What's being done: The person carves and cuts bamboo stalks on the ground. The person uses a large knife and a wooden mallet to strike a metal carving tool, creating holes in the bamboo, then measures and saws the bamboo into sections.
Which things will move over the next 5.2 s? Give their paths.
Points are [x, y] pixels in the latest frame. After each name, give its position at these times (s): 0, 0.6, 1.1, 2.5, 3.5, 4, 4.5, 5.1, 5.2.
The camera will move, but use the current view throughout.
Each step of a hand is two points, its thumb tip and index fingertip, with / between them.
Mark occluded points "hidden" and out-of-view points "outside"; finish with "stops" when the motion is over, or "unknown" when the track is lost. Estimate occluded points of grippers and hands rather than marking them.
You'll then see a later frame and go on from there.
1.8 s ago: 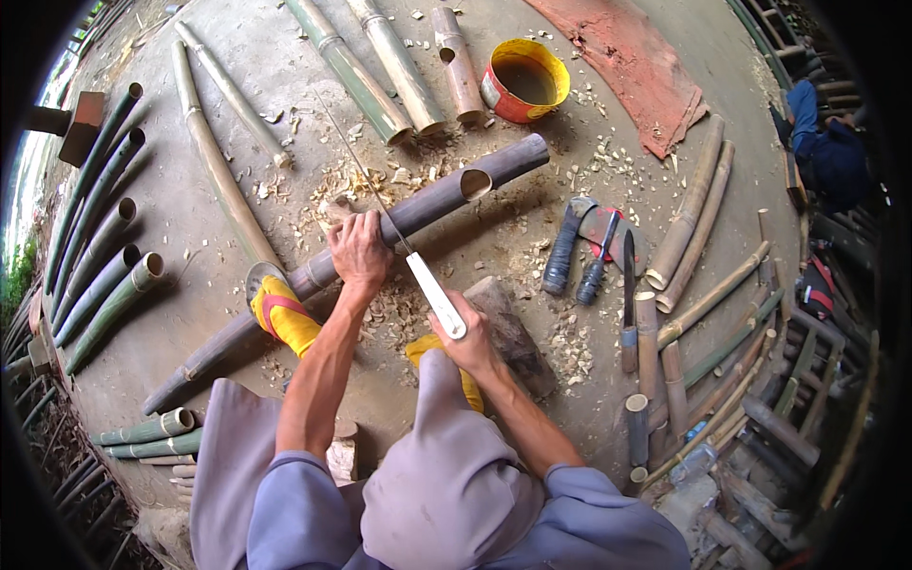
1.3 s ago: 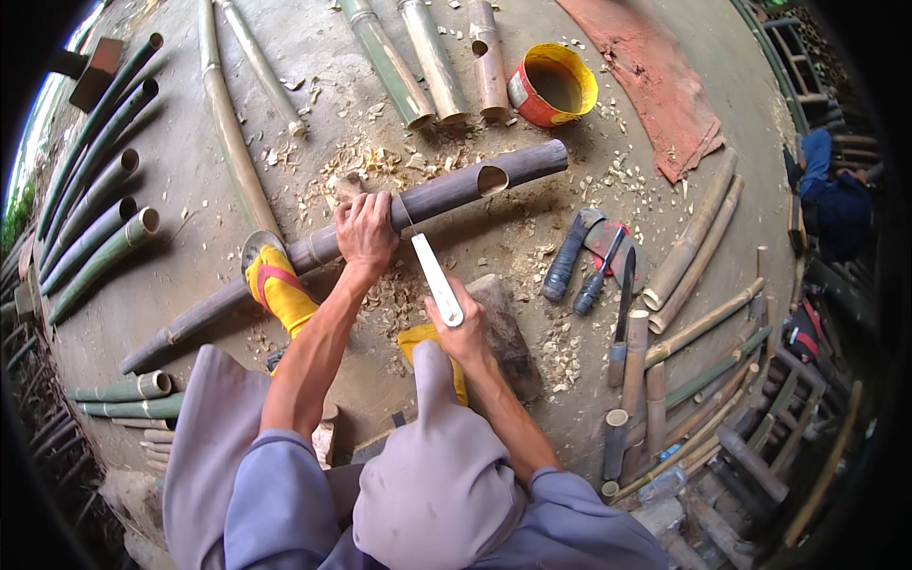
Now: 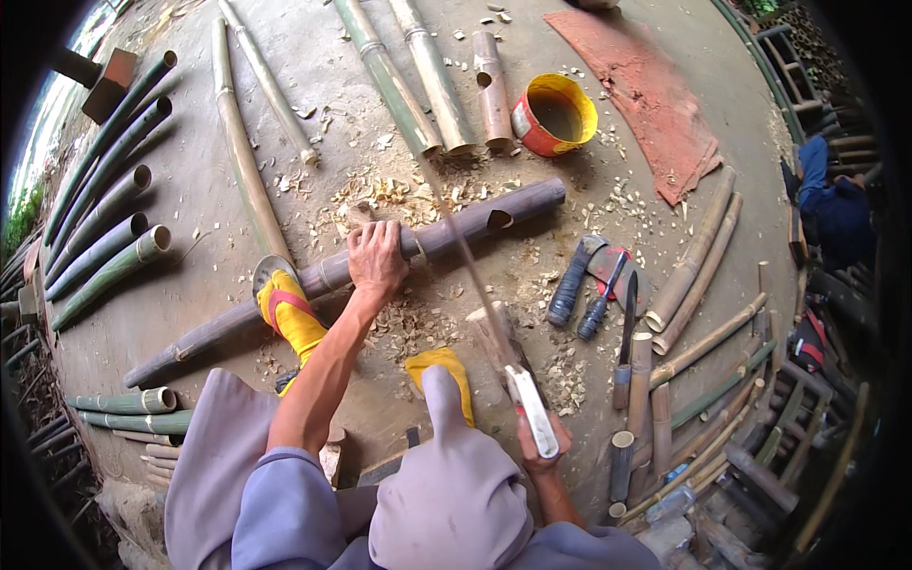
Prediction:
hand saw with white handle: [506, 356] [679, 414] [675, 409] [613, 337] stops
long purple-gray bamboo pole: [264, 304] [254, 320] [258, 307] [180, 349] stops
short purple-gray bamboo section with hole: [490, 217] [492, 219] [493, 211] [408, 261] [387, 253] [391, 243] [427, 242] [427, 255] [426, 247]
small wooden support block: [362, 217] [362, 217] [362, 217] [362, 217] [362, 217] [382, 252] [413, 240] [410, 248] [406, 241]
left hand: [396, 250]/[396, 227] [246, 240]/[252, 203] [296, 316]/[289, 269] [340, 294]/[305, 238] [342, 327]/[344, 288] [393, 314]/[379, 286] [419, 316]/[409, 289] [433, 325]/[419, 300] [415, 322]/[397, 294]
right hand: [523, 423]/[536, 412] [645, 451]/[659, 444] [622, 402]/[638, 384] [446, 280]/[442, 240] [407, 237]/[369, 214] [408, 296]/[414, 260] [457, 264]/[456, 234] [464, 253]/[453, 220] [470, 247]/[456, 208]

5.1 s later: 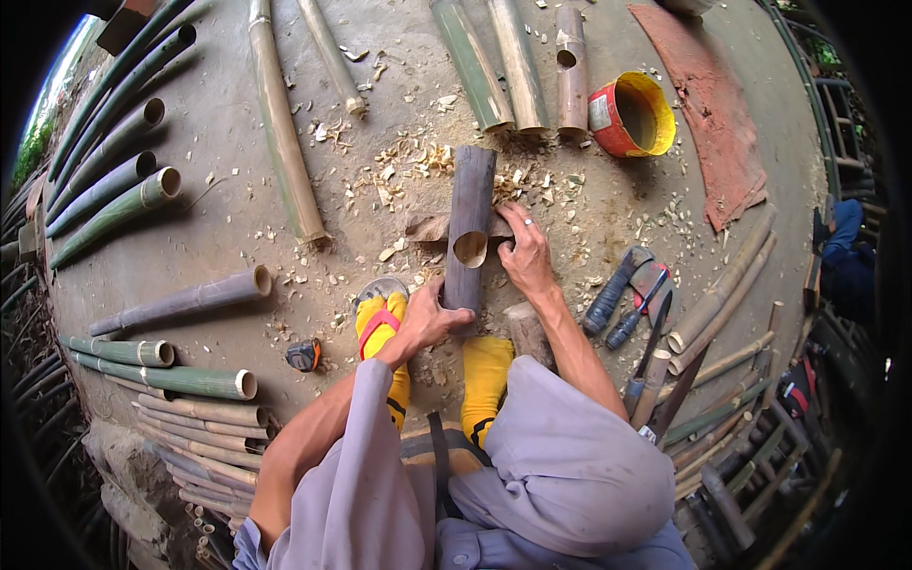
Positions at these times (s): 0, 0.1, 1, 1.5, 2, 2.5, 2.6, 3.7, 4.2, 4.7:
short purple-gray bamboo section with hole: [469, 235] [470, 228] [470, 233] [458, 237] [463, 240] [460, 259] stops
chisel with black wrapped handle: [634, 315] [634, 315] [634, 315] [634, 315] [641, 328] [550, 318] [519, 287] [475, 216] [484, 223] [477, 238]
wooden log mallet: [530, 338] [530, 338] [530, 338] [530, 338] [530, 338] [530, 338] [530, 338] [529, 343] [535, 345] [537, 239]
left hand: [468, 315]/[453, 282] [451, 310]/[432, 274] [465, 286]/[446, 261] [458, 279]/[453, 267] [463, 291]/[456, 275] [509, 297]/[526, 262] [514, 291]/[516, 261] [493, 241]/[491, 209] [496, 248]/[496, 221] [496, 261]/[504, 236]
right hand: [511, 242]/[506, 206] [520, 239]/[515, 196] [458, 300]/[479, 282] [628, 333]/[648, 331] [629, 331]/[645, 328] [561, 316]/[592, 276] [550, 326]/[595, 266] [518, 375]/[558, 334] [519, 381]/[562, 335] [544, 312]/[597, 226]

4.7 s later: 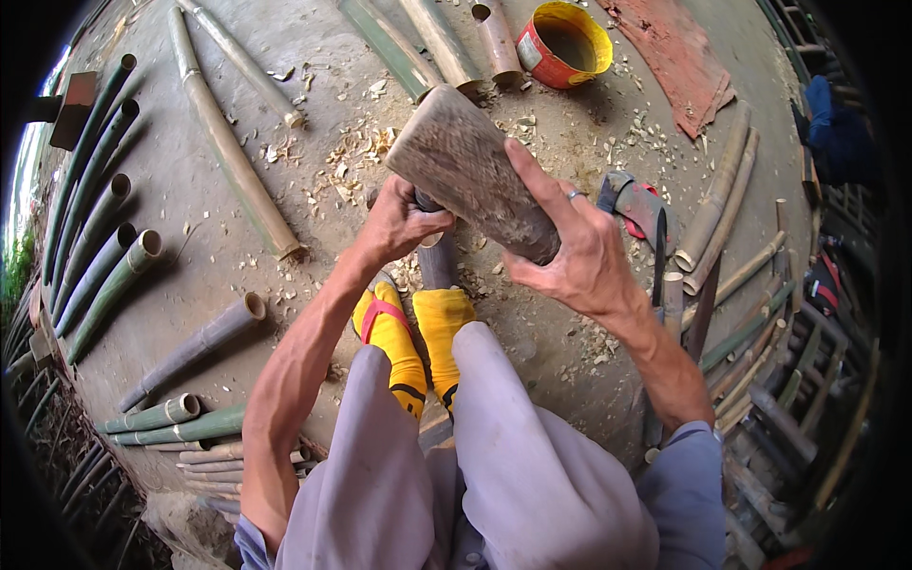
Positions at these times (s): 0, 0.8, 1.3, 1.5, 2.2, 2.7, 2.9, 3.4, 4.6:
chisel with black wrapped handle: [426, 199] hidden hidden hidden [394, 192] [425, 207] [412, 214] [381, 231] [365, 220]
wooden log mallet: [477, 178] [419, 174] [426, 202] [331, 148] [386, 144] [472, 156] [411, 183] [447, 169] [530, 222]
left hand: [458, 219]/[459, 192] [425, 232]/[418, 200] [410, 233]/[405, 202] [401, 234]/[394, 204] [425, 196]/[421, 171] [440, 232]/[442, 201] [423, 233]/[419, 196] [415, 213]/[400, 205] [407, 201]/[380, 194]
right hand: [516, 255]/[534, 145] [485, 255]/[448, 145] [439, 230]/[366, 150] [419, 230]/[334, 124] [457, 223]/[407, 113] [497, 245]/[508, 127] [472, 249]/[438, 149] [489, 252]/[490, 138] [543, 277]/[571, 179]

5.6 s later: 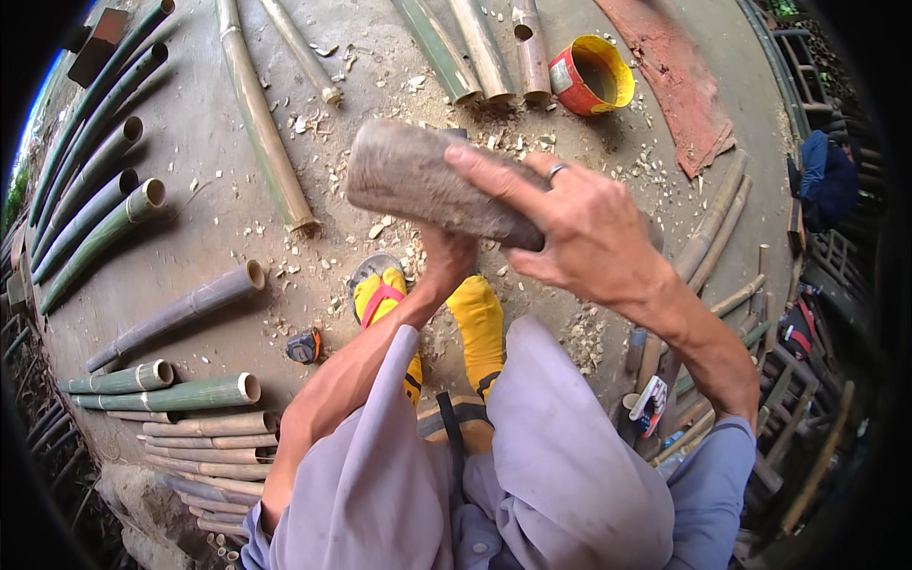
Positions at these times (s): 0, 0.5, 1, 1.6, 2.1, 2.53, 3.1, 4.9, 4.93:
chisel with black wrapped handle: [491, 193] [528, 191] [512, 187] [488, 205] [536, 210] [539, 224] [553, 308] [637, 272] [637, 272]
wooden log mallet: [449, 185] [629, 164] [578, 213] [580, 226] [609, 214] [590, 238] [574, 312] [532, 341] [532, 341]
short pinkish-tan bamboo section with hole: [530, 46] [530, 46] [530, 46] [530, 46] [530, 46] [530, 46] [530, 46] [544, 108] [550, 121]
left hand: [483, 201]/[456, 176] [535, 200]/[517, 176] [523, 187]/[509, 169] [515, 200]/[492, 183] [544, 215]/[529, 185] [544, 238]/[548, 205] [548, 355]/[582, 353] [364, 271]/[361, 254] [366, 271]/[362, 254]
right hand: [527, 243]/[474, 149] [576, 239]/[631, 133] [569, 262]/[603, 168] [556, 290]/[602, 205] [569, 286]/[627, 193] [560, 300]/[616, 218] [579, 314]/[566, 302] [529, 132]/[534, 134] [535, 142]/[529, 148]

